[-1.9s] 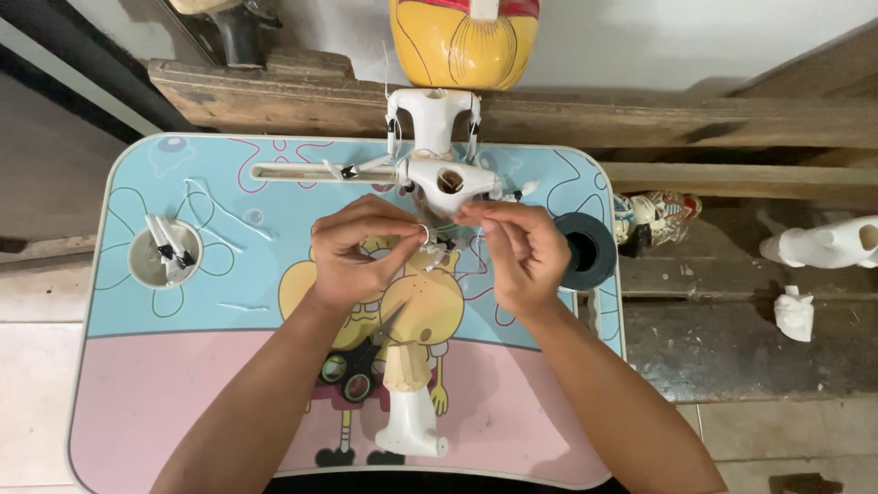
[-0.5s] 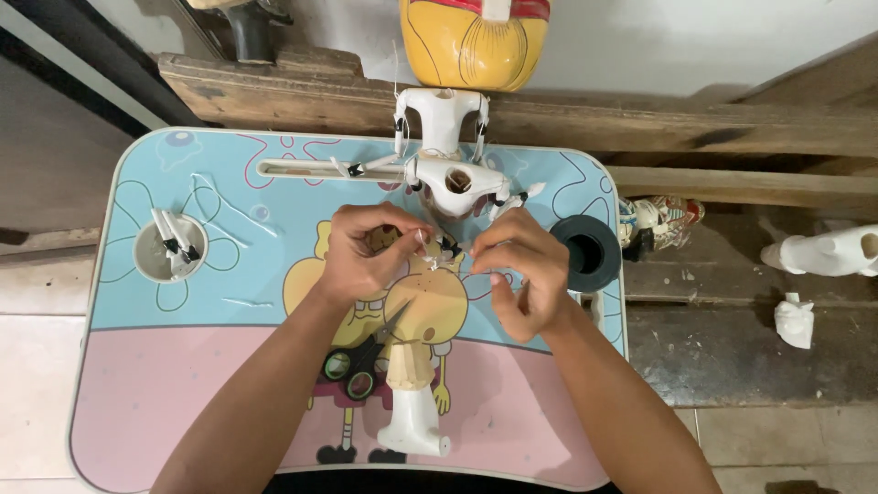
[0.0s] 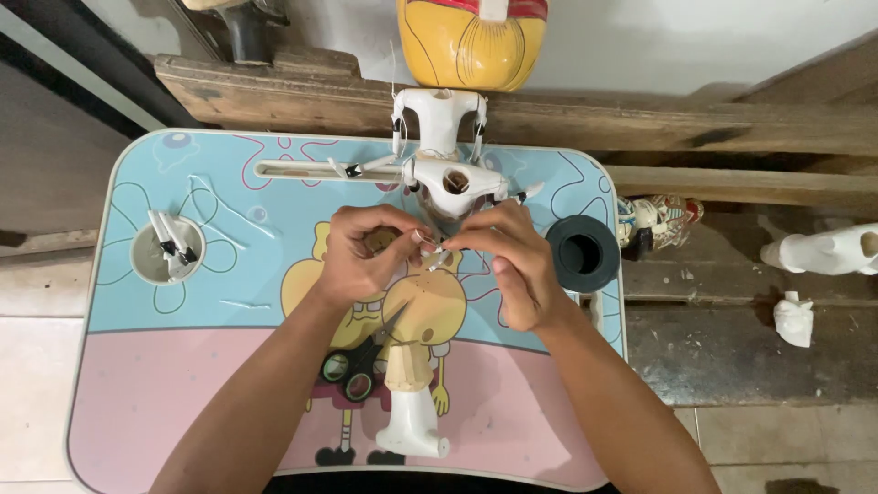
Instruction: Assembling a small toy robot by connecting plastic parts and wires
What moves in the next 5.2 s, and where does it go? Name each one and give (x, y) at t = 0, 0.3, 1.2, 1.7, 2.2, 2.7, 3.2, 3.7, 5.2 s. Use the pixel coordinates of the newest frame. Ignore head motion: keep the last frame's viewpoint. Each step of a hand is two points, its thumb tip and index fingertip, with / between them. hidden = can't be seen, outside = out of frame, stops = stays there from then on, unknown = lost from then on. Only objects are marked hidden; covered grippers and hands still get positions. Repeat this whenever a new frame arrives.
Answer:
left hand: (422, 232)/(429, 237) (421, 232)/(428, 236) (418, 241)/(414, 248) (413, 244)/(432, 230) (431, 243)/(427, 230) (442, 253)/(424, 244) (444, 249)/(433, 242) (447, 250)/(446, 240) (440, 242)/(447, 241)
right hand: (500, 256)/(446, 245) (511, 262)/(474, 265) (446, 249)/(444, 240) (447, 247)/(445, 239) (441, 252)/(443, 241) (439, 251)/(446, 232) (447, 243)/(447, 238) (454, 242)/(458, 238) (438, 255)/(435, 256)

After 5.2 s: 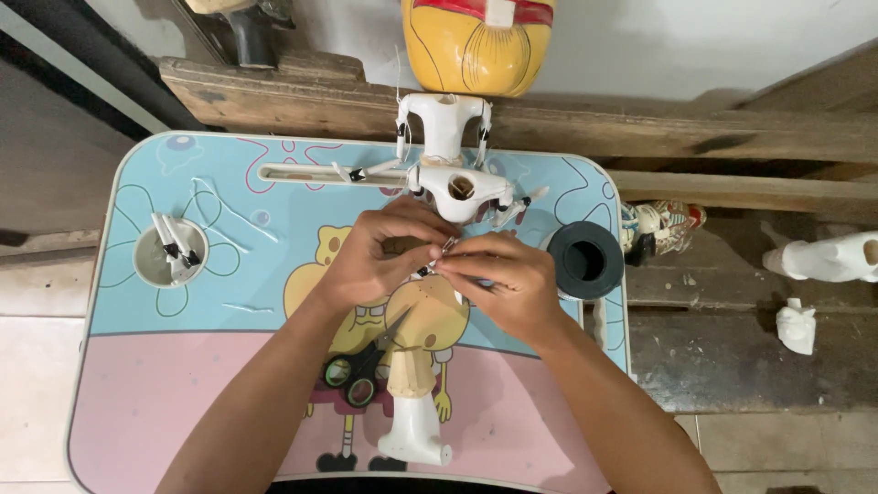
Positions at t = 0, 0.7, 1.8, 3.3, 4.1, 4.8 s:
right hand: (443, 261)/(440, 262) (453, 249)/(448, 250) (453, 245)/(457, 244) (461, 245)/(458, 241) (456, 243)/(456, 242) (463, 246)/(455, 245)

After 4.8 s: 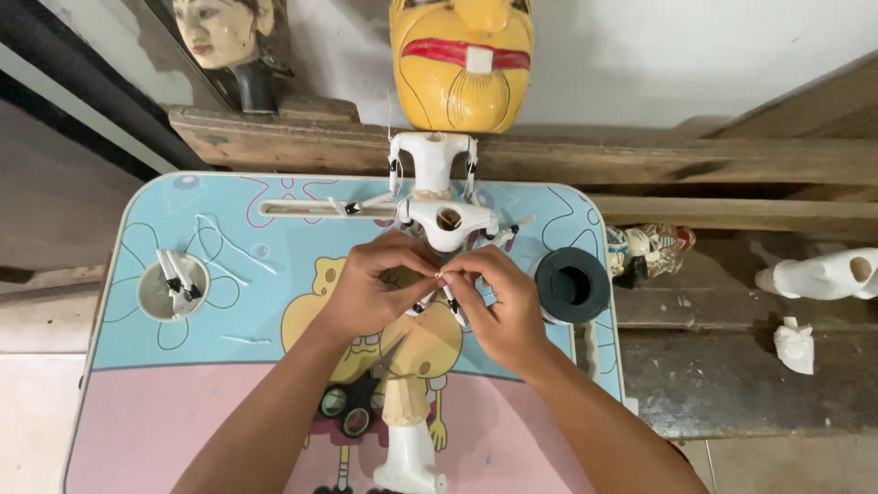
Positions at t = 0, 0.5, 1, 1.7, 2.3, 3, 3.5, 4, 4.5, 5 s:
left hand: (443, 279)/(440, 276) (448, 280)/(442, 273) (444, 278)/(438, 275) (450, 298)/(448, 270) (444, 287)/(444, 265) (435, 283)/(427, 269) (436, 288)/(434, 272) (435, 280)/(434, 277) (439, 284)/(436, 280) (433, 276)/(432, 272)
right hand: (450, 272)/(442, 271) (452, 269)/(448, 269) (468, 261)/(460, 252) (454, 283)/(437, 278) (452, 277)/(436, 274) (472, 266)/(455, 269) (474, 260)/(462, 262) (482, 266)/(485, 265) (448, 273)/(447, 273) (452, 271)/(453, 272)

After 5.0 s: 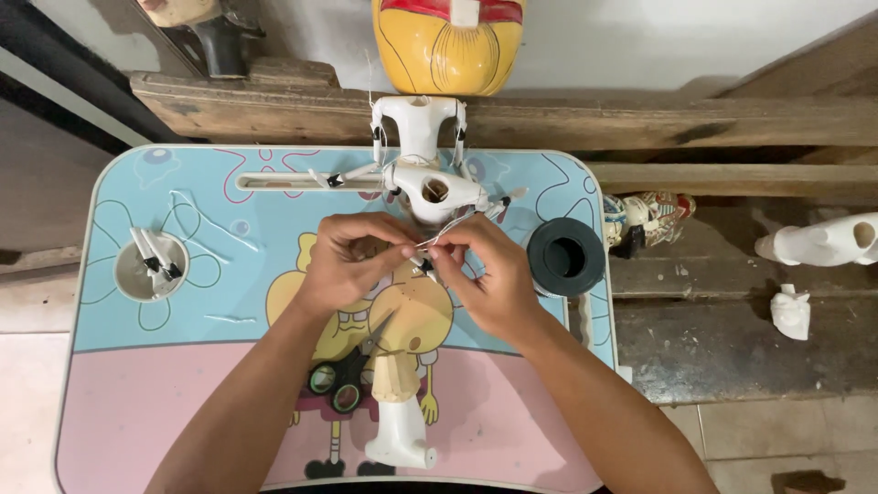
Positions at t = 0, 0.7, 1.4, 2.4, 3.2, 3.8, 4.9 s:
small white jointed toy arm with string: (424, 261) (415, 264) (416, 274) (410, 274) (416, 274) stops
left hand: (419, 252)/(417, 248) (413, 257)/(417, 256) (424, 281)/(426, 272) (416, 266)/(415, 252) (421, 256)/(408, 248) (424, 251)/(407, 252) (428, 255)/(411, 256)
right hand: (438, 246)/(439, 247) (439, 250)/(433, 251) (425, 263)/(420, 257) (433, 259)/(429, 254) (432, 252)/(431, 249) (438, 248)/(428, 249) (444, 257)/(436, 255)

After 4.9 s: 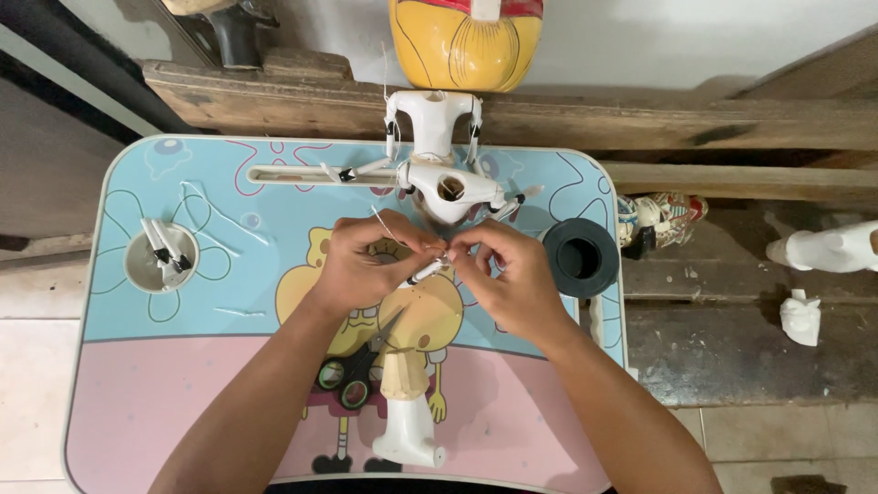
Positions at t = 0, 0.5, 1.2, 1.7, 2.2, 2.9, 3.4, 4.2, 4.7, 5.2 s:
left hand: (442, 253)/(426, 254) (443, 257)/(426, 253) (444, 265)/(426, 258) (444, 256)/(427, 253) (443, 260)/(428, 254) (434, 248)/(420, 235) (431, 251)/(419, 230) (431, 253)/(421, 231) stops
right hand: (457, 255)/(450, 253) (454, 265)/(455, 259) (454, 268)/(452, 262) (453, 258)/(451, 255) (448, 269)/(452, 261) (447, 253)/(447, 246) stops

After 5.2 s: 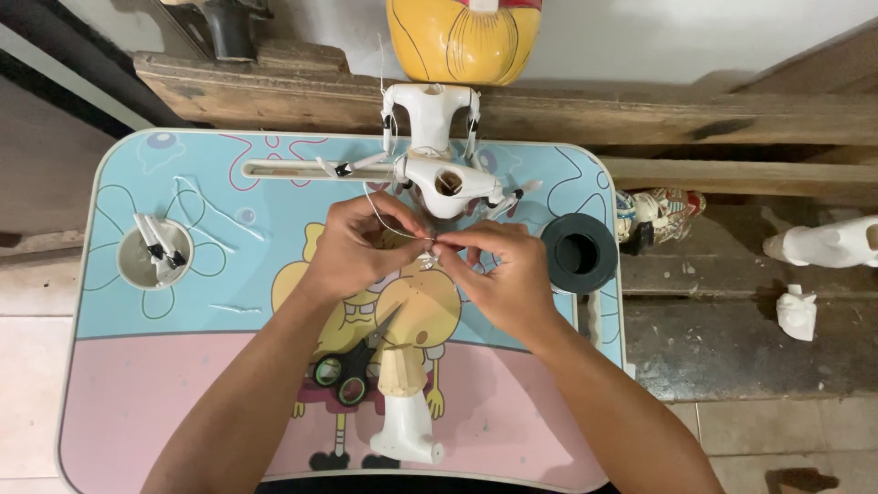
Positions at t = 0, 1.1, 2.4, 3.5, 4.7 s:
left hand: (430, 249)/(420, 232) (432, 240)/(415, 249) (438, 245)/(415, 255) (437, 246)/(420, 243) (418, 222)/(395, 221)
right hand: (438, 246)/(439, 240) (441, 251)/(441, 238) (453, 249)/(457, 230) (482, 232)/(479, 235) (471, 234)/(465, 240)

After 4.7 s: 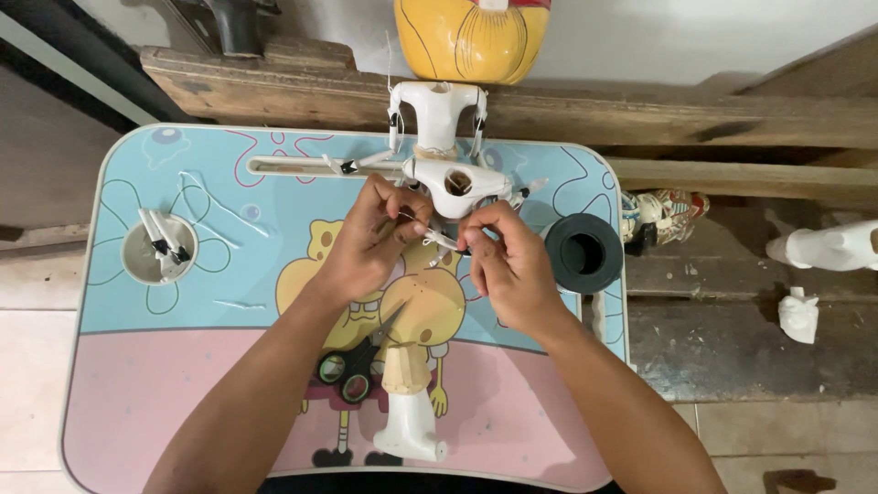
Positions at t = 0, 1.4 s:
small white jointed toy arm with string: (440, 243) (427, 271)
left hand: (424, 221)/(401, 219) (446, 268)/(426, 181)
right hand: (477, 232)/(471, 239) (459, 243)/(457, 241)

